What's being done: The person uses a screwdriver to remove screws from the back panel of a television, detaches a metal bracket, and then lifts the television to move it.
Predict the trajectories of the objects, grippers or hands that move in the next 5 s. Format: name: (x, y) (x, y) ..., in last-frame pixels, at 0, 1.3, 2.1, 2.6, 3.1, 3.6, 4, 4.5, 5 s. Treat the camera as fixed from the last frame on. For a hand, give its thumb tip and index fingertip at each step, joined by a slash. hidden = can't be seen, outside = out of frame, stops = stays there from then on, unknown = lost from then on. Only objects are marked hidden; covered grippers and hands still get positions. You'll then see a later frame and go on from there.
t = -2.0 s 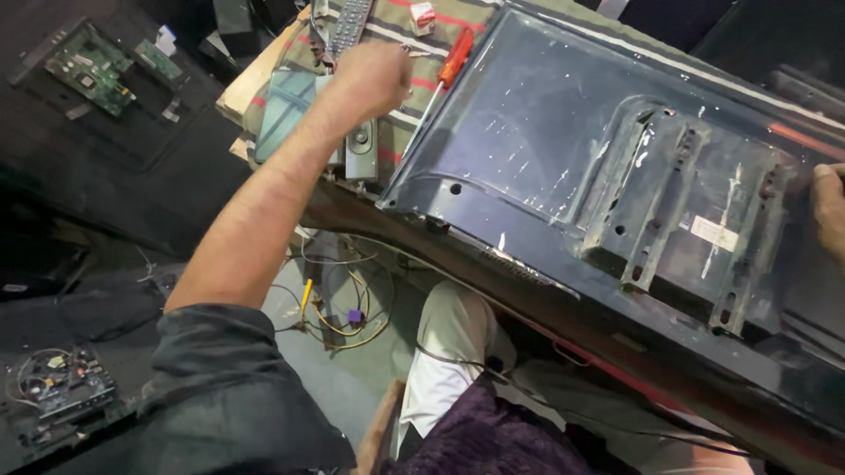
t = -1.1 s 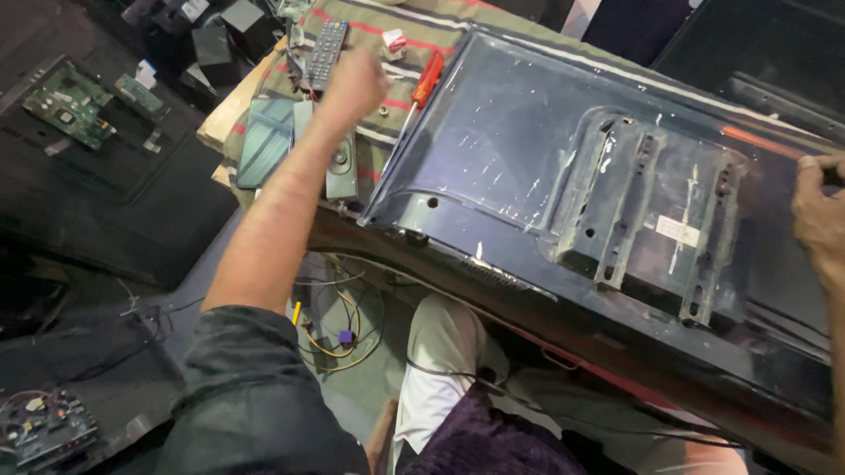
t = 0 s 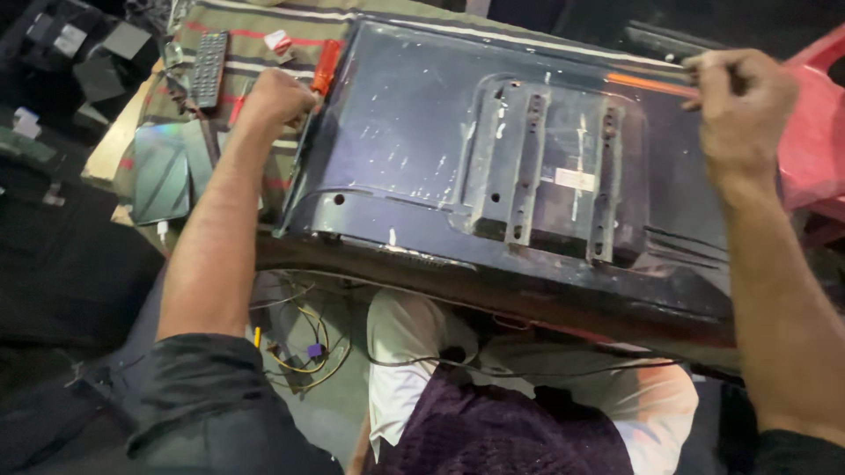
large orange-handled screwdriver: (317, 95) (691, 4) (677, 18) (660, 26) (618, 77) (561, 118) (661, 40) (721, 6) (720, 9)
small dark screw: hidden (523, 70) (520, 65) (522, 72) (509, 177) (495, 197) (534, 140) (551, 116) (550, 103)
left hand: (319, 99)/(312, 106) (507, 53)/(516, 71) (512, 50)/(516, 73) (515, 55)/(522, 78) (500, 55)/(495, 92) (514, 121)/(496, 115) (521, 95)/(527, 110) (538, 122)/(556, 113) (545, 103)/(549, 115)
right hand: (710, 62)/(696, 67) (618, 15)/(612, 15) (606, 24)/(601, 23) (587, 32)/(586, 39) (562, 115)/(556, 119) (519, 154)/(518, 160) (591, 77)/(587, 87) (641, 38)/(639, 49) (634, 40)/(629, 55)

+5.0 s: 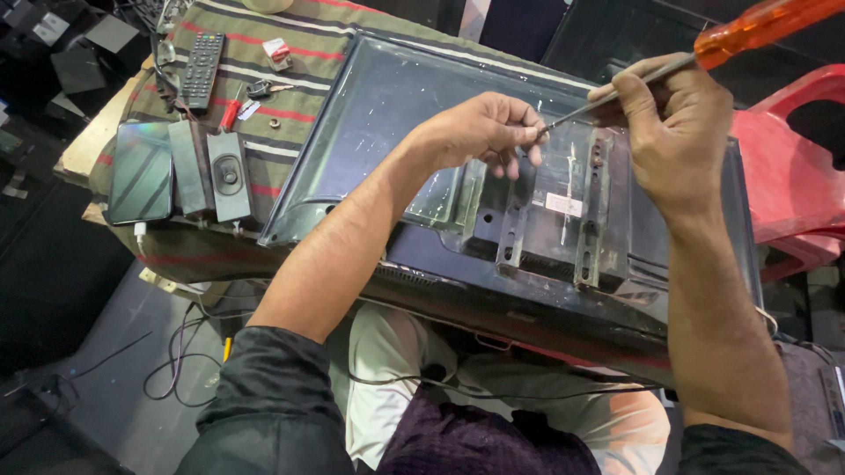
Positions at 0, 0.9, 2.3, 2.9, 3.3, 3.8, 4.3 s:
large orange-handled screwdriver: (701, 55) (683, 65) (548, 151) (551, 144) (546, 142) (546, 136) (554, 129)
pair of grey TV speakers: (211, 172) (211, 172) (211, 172) (211, 172) (211, 172) (200, 162) (335, 92)
left hand: (537, 129)/(540, 140) (532, 134)/(539, 151) (506, 137)/(500, 115) (394, 70)/(363, 29) (270, 194)/(186, 145) (252, 189)/(198, 154) (359, 136)/(328, 75)
right hand: (624, 77)/(619, 89) (611, 84)/(607, 92) (514, 181)/(503, 179) (517, 173)/(507, 167) (511, 171)/(498, 170) (507, 167)/(495, 176) (508, 165)/(496, 177)

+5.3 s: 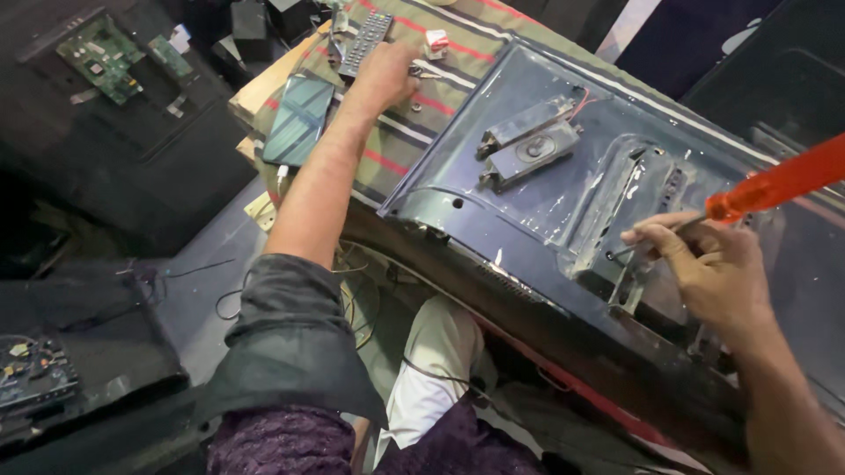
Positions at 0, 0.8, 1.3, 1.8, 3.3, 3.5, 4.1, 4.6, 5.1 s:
large orange-handled screwdriver: (713, 210) (711, 223) (719, 223) (722, 219) (680, 212) (676, 222) (688, 215) (692, 223) (684, 218)
black remote control: (366, 44) (366, 44) (378, 39) (399, 36) (390, 59) stops
left hand: (414, 82)/(416, 61) (409, 41)/(422, 34) (375, 77)/(360, 49) (400, 57)/(385, 29) (411, 107)/(406, 107) (407, 106)/(404, 108) (413, 109)/(405, 108) (413, 111)/(403, 107) (399, 82)/(402, 84)
right hand: (650, 230)/(637, 226) (650, 239)/(636, 236) (669, 233)/(652, 226) (665, 231)/(647, 227) (632, 243)/(619, 240) (629, 239)/(637, 241) (635, 232)/(626, 225) (642, 235)/(624, 227) (639, 232)/(629, 234)

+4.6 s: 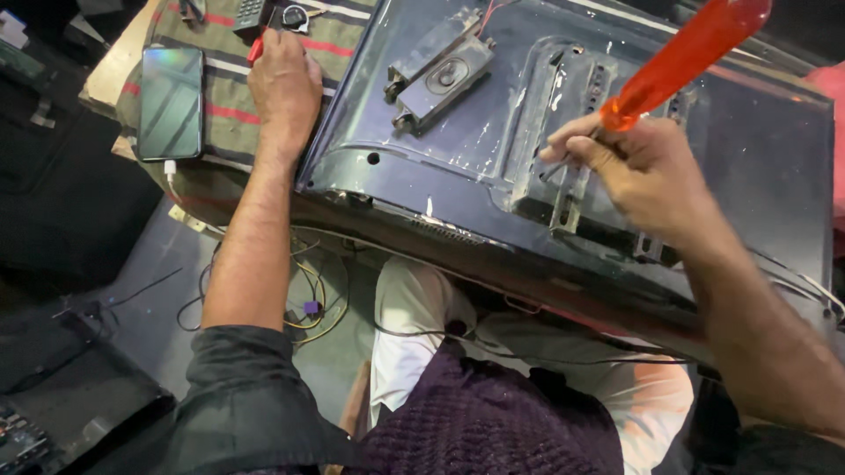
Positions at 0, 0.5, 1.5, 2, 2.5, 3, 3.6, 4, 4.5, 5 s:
large orange-handled screwdriver: (614, 119) (607, 115) (661, 98) (701, 76) (787, 50) (763, 78) (712, 137) (695, 156) (647, 149) (657, 154)
small dark screw: hidden hidden (547, 178) (561, 162) (585, 140) (614, 144) hidden hidden hidden hidden
left hand: (310, 57)/(297, 54) (278, 23)/(284, 25) (513, 209)/(517, 156) (519, 208)/(517, 155) (532, 120)/(538, 127) (562, 109)/(580, 131) (547, 111)/(567, 110) (461, 93)/(471, 97) (480, 118)/(483, 118) (483, 117)/(486, 116)
right hand: (568, 143)/(550, 138) (566, 141)/(557, 146) (602, 125)/(590, 125) (630, 102)/(620, 106) (703, 61)/(682, 71) (754, 59)/(709, 83) outside/(796, 121) (677, 164)/(678, 168) (621, 164)/(630, 189) (631, 177)/(635, 195)

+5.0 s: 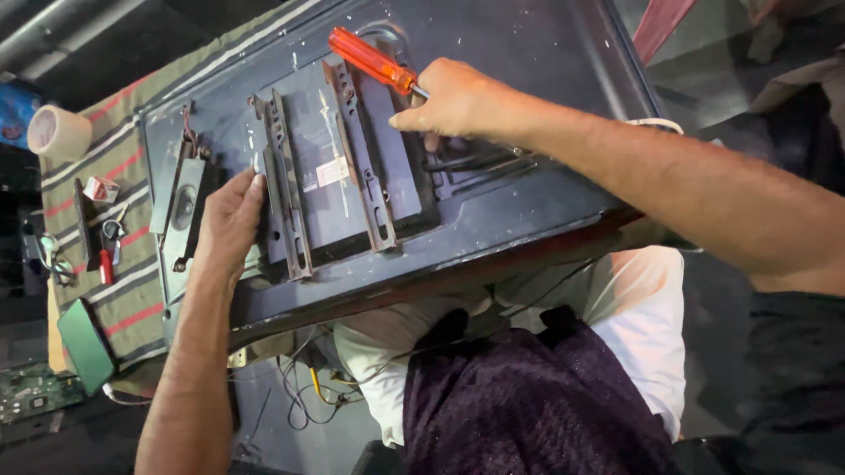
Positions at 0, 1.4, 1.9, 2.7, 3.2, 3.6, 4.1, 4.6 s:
large orange-handled screwdriver: (409, 86) (528, 137) (531, 116) (435, 70) (343, 79) (348, 117) (434, 118) (433, 140)
left hand: (261, 179)/(276, 167) (307, 205)/(311, 188) (324, 226)/(345, 220) (266, 281)/(277, 250) (340, 299)/(352, 283) (365, 286)/(359, 271) (354, 267)/(347, 270) (350, 272)/(346, 276)
right hand: (405, 125)/(431, 130) (513, 152)/(527, 158) (511, 130)/(525, 129) (424, 91)/(432, 102) (325, 99)/(340, 115) (333, 129)/(347, 156) (415, 139)/(435, 110) (420, 160)/(437, 126)

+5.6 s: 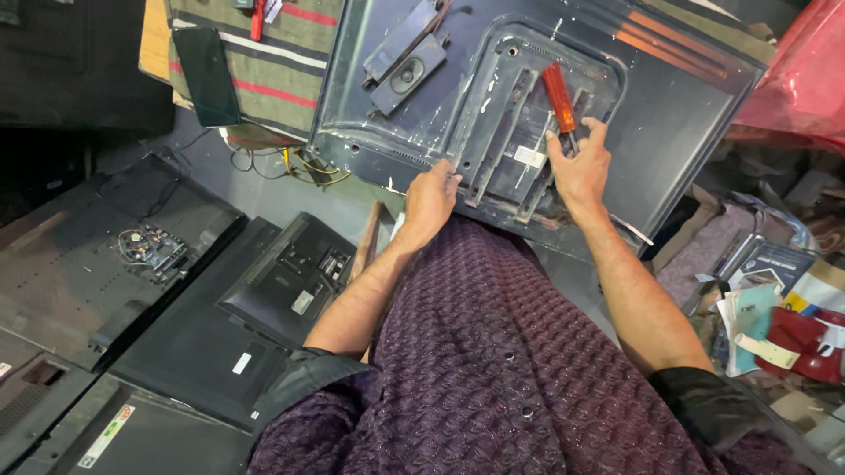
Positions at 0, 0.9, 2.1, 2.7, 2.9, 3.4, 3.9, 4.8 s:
large orange-handled screwdriver: (569, 129) (652, 118) (562, 144) (588, 140) (591, 140) (575, 164) (554, 208) (495, 151)
small dark screw: hidden hidden hidden (477, 153) (484, 149) (477, 169) (479, 189) hidden
left hand: (458, 176)/(451, 173) (435, 151)/(448, 139) (452, 135)/(486, 122) (463, 153)/(481, 143) (473, 151)/(485, 144) (465, 170)/(475, 166) (468, 187)/(478, 182) (451, 163)/(456, 148)
right hand: (551, 137)/(584, 124) (626, 122)/(615, 122) (538, 145)/(517, 147) (561, 138)/(543, 137) (564, 138)/(545, 138) (544, 164)/(530, 160) (523, 200)/(516, 194) (482, 159)/(479, 150)

